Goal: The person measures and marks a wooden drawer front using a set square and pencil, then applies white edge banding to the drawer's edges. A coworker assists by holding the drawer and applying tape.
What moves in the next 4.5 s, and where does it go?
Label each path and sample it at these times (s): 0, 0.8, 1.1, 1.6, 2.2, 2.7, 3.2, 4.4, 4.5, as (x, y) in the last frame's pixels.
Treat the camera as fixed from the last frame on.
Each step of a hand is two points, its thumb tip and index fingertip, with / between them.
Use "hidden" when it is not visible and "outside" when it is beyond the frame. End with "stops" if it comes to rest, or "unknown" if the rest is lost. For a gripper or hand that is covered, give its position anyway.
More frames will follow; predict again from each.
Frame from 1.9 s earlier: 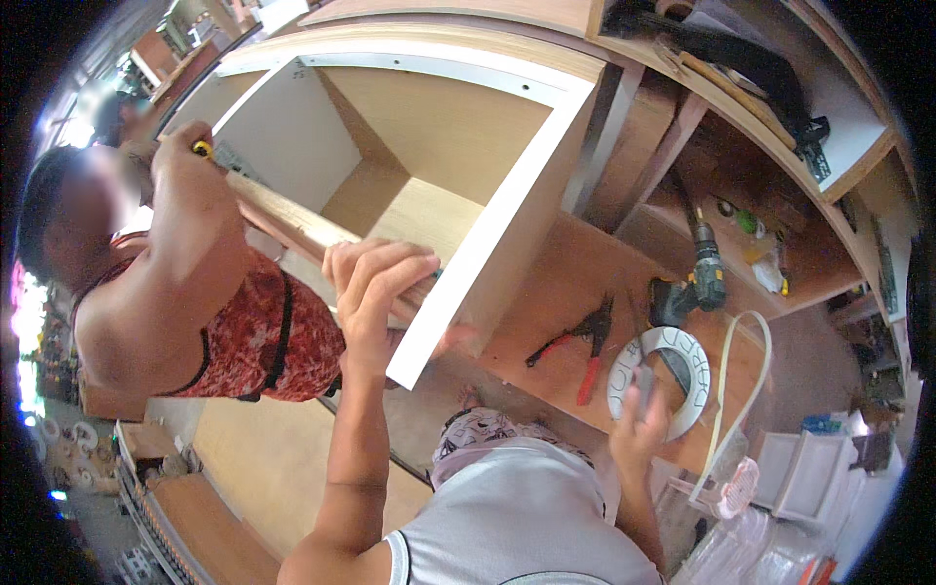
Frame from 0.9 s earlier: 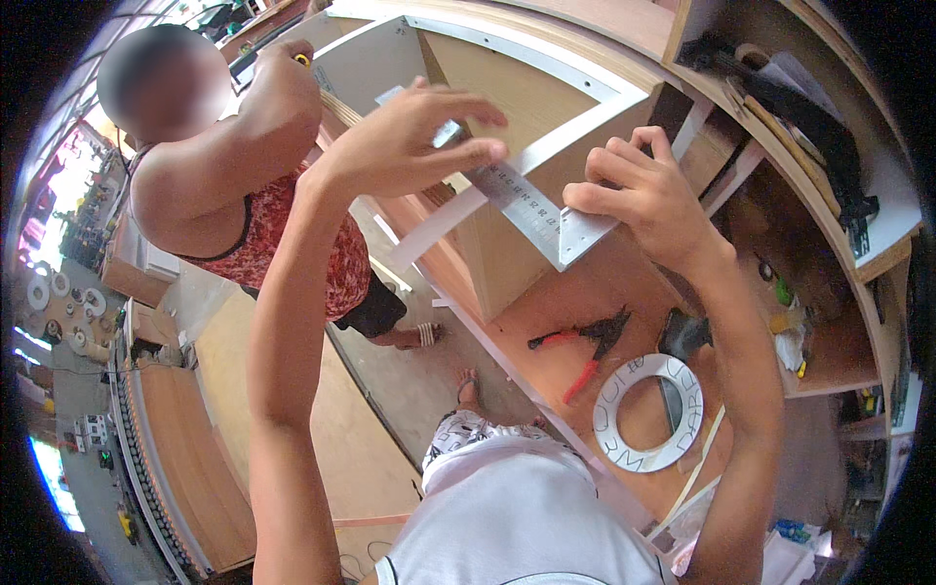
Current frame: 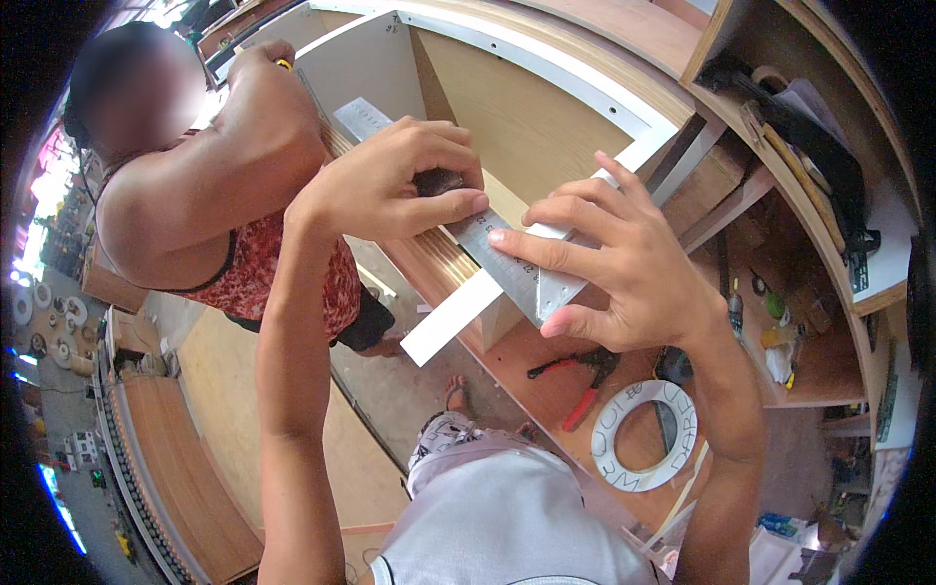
metal set square: (490, 241) (499, 257) (503, 261) (506, 257) (496, 261) (492, 257) (494, 251) (471, 224) (471, 220)
left hand: (489, 219)/(469, 191) (484, 249)/(466, 207) (484, 246)/(465, 208) (494, 239)/(490, 220) (486, 243)/(485, 228) (480, 236)/(485, 225) (488, 230)/(489, 220) (528, 347)/(501, 286) (532, 344)/(501, 283)
right hand: (543, 349)/(508, 241) (550, 341)/(531, 230) (548, 339)/(542, 229) (556, 339)/(533, 231) (554, 343)/(528, 237) (558, 353)/(509, 271) (566, 352)/(514, 267) (558, 338)/(512, 257) (557, 335)/(512, 254)

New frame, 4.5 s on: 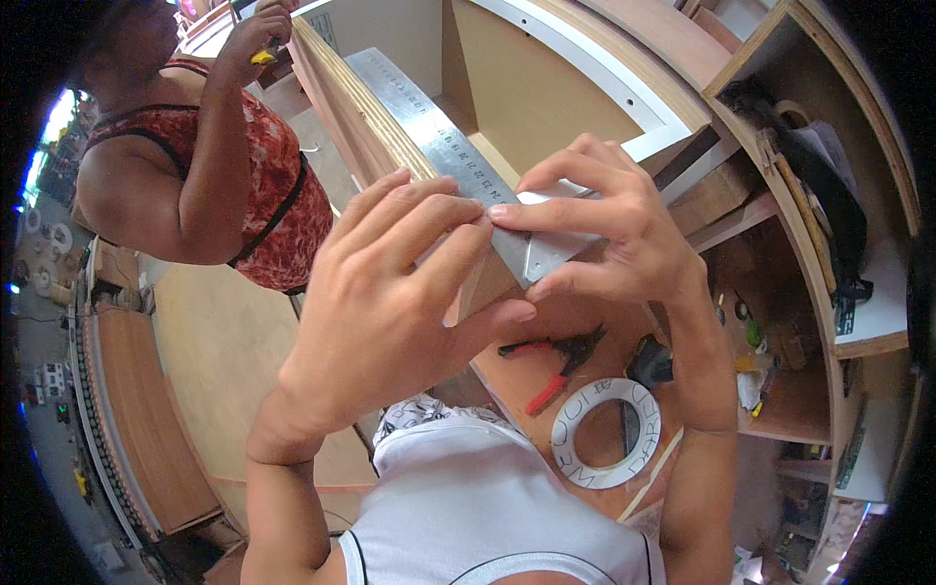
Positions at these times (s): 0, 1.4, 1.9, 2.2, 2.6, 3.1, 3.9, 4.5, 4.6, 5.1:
metal set square: (468, 173) (461, 165) (490, 114) (599, 183) (643, 84) (814, 374) (536, 552) (498, 484) (481, 514) (389, 493)
left hand: (510, 307)/(489, 236) (526, 278)/(509, 245) (555, 255)/(528, 200) (517, 426)/(488, 399) (430, 489)/(422, 484) (389, 532)/(383, 517) (450, 554)/(457, 530) (431, 528)/(424, 503) (439, 530)/(426, 502) (406, 517)/(406, 495)
right hand: (537, 304)/(504, 213) (524, 293)/(566, 176) (595, 246)/(594, 196) (595, 216)/(587, 163) (654, 111)/(659, 90) (834, 393)/(831, 357) (504, 578)/(532, 556) (502, 519)/(484, 518) (488, 510)/(473, 507) (404, 500)/(396, 491)

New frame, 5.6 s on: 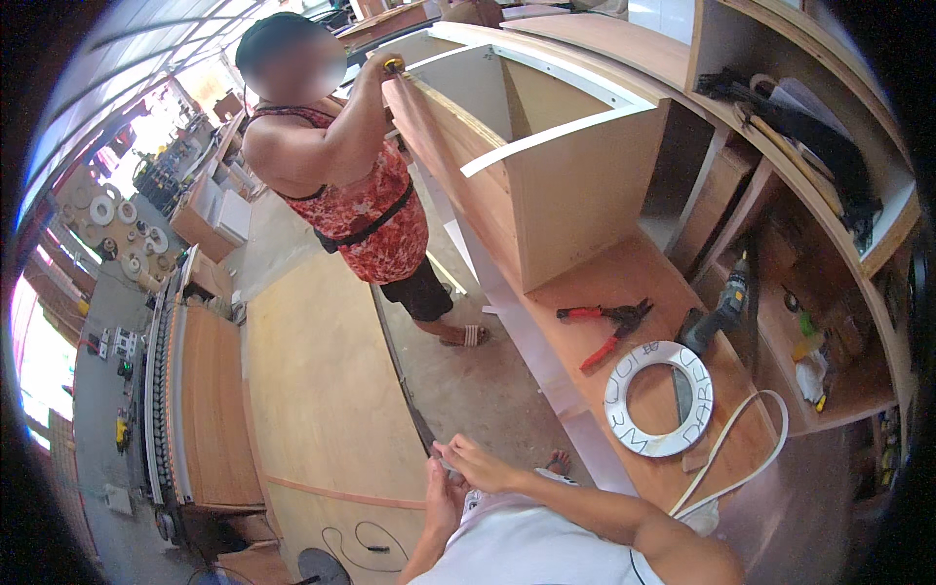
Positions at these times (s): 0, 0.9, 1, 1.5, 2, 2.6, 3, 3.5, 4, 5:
metal set square: (426, 433) (620, 324) (620, 309) (633, 264) (638, 289) (607, 268) (605, 270) (592, 302) (593, 305) (660, 230)
left hand: (434, 461)/(450, 448) (481, 319)/(473, 306) (477, 290)/(460, 268) (523, 266)/(502, 229) (469, 299)/(477, 287) (526, 281)/(532, 263) (525, 270)/(525, 249) (529, 240)/(508, 220) (530, 241)/(500, 213) (534, 247)/(485, 189)
right hand: (440, 454)/(442, 451) (592, 384)/(613, 340) (585, 359)/(607, 322) (596, 286)/(618, 270) (597, 314)/(620, 293) (583, 287)/(595, 270) (582, 293)/(589, 278) (580, 301)/(590, 288) (584, 300)/(595, 286) (640, 259)/(661, 248)

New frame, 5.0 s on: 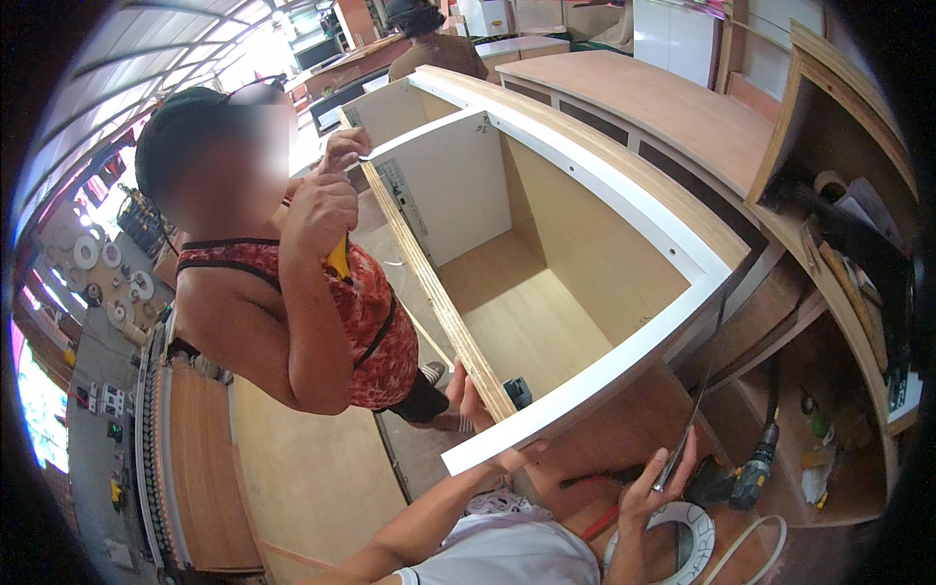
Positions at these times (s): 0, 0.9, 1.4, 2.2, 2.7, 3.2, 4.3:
metal set square: (693, 409) (639, 442) (644, 445) (608, 413) (662, 360) (648, 370) hidden
left hand: (541, 448)/(480, 378) (557, 448)/(487, 378) (560, 437)/(484, 365) (563, 424)/(491, 359) (587, 414)/(556, 369) outside (351, 570)/(355, 575)
right hand: (665, 453)/(690, 427) (618, 451)/(652, 425) (623, 459)/(657, 429) (598, 421)/(616, 403) (649, 381)/(659, 361) (632, 389)/(649, 369) outside

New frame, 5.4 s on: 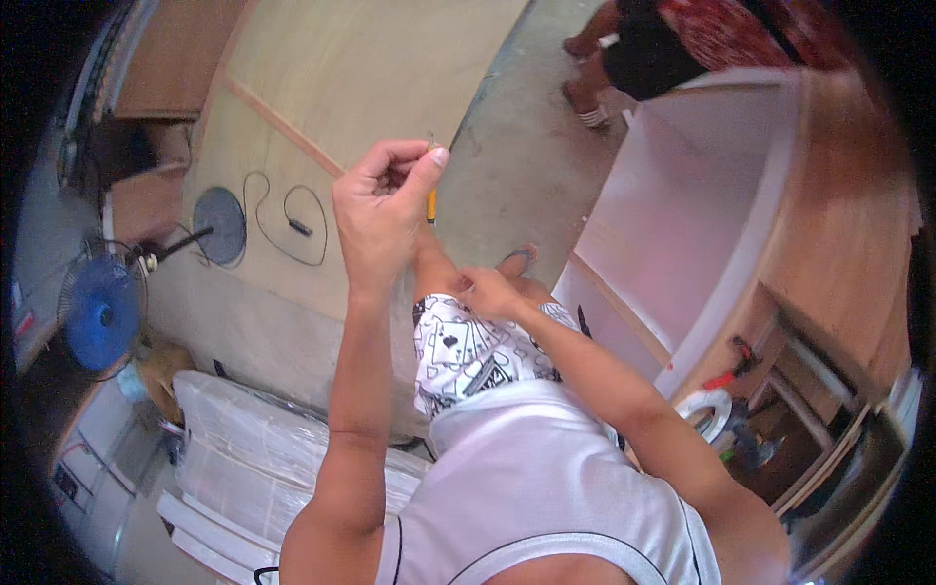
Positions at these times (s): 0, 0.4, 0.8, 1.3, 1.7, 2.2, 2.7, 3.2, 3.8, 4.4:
metal set square: hidden (754, 302) (754, 302) (754, 302) (757, 306) (799, 371) (836, 471) (882, 393) (881, 356) (884, 348)
yellow pencil: (431, 193) (610, 337) (690, 396) hidden hidden hidden (795, 512) (826, 504) (849, 474) (859, 471)
left hand: (435, 152)/(430, 151) (589, 336)/(583, 326) (692, 371)/(685, 367) (764, 282)/(740, 279) (754, 326)/(755, 317) (777, 421)/(780, 401) unknown
right hand: (454, 300)/(453, 277) (575, 398)/(571, 337) (719, 394)/(701, 381) (757, 343)/(760, 342) (731, 310)/(742, 312) (785, 365)/(789, 366) (813, 480)/(828, 484) (838, 480)/(863, 468) (859, 452)/(883, 435) (864, 441)/(888, 430)

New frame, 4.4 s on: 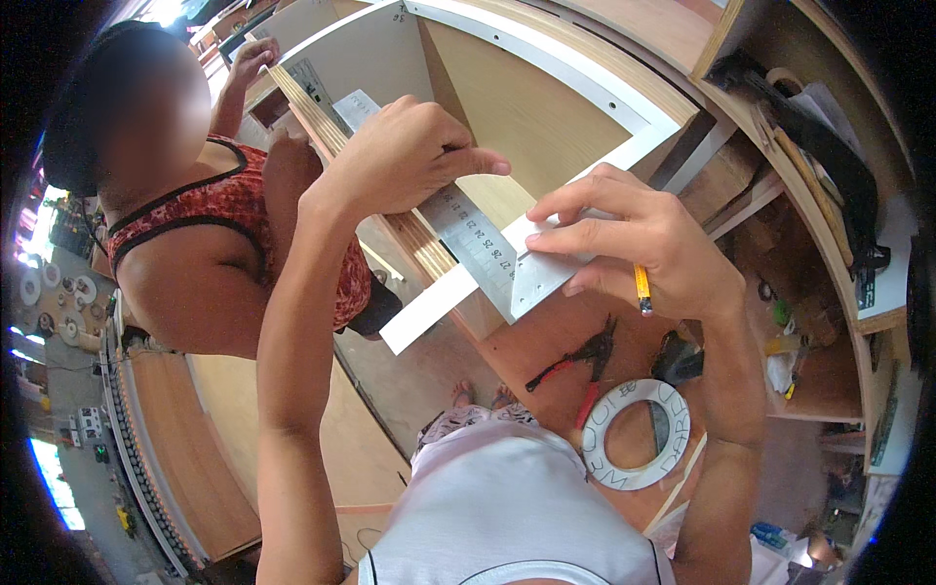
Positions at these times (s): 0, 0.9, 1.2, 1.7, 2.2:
yellow pencil: (642, 284) (619, 259) (618, 259) (612, 251) (616, 247)
left hand: (504, 167)/(449, 164) (501, 163)/(454, 172) (493, 163)/(452, 176) (500, 155)/(434, 174) (490, 147)/(464, 153)
right hand: (575, 289)/(538, 245) (577, 315)/(510, 263) (580, 328)/(515, 266) (575, 322)/(508, 265) (577, 319)/(504, 262)

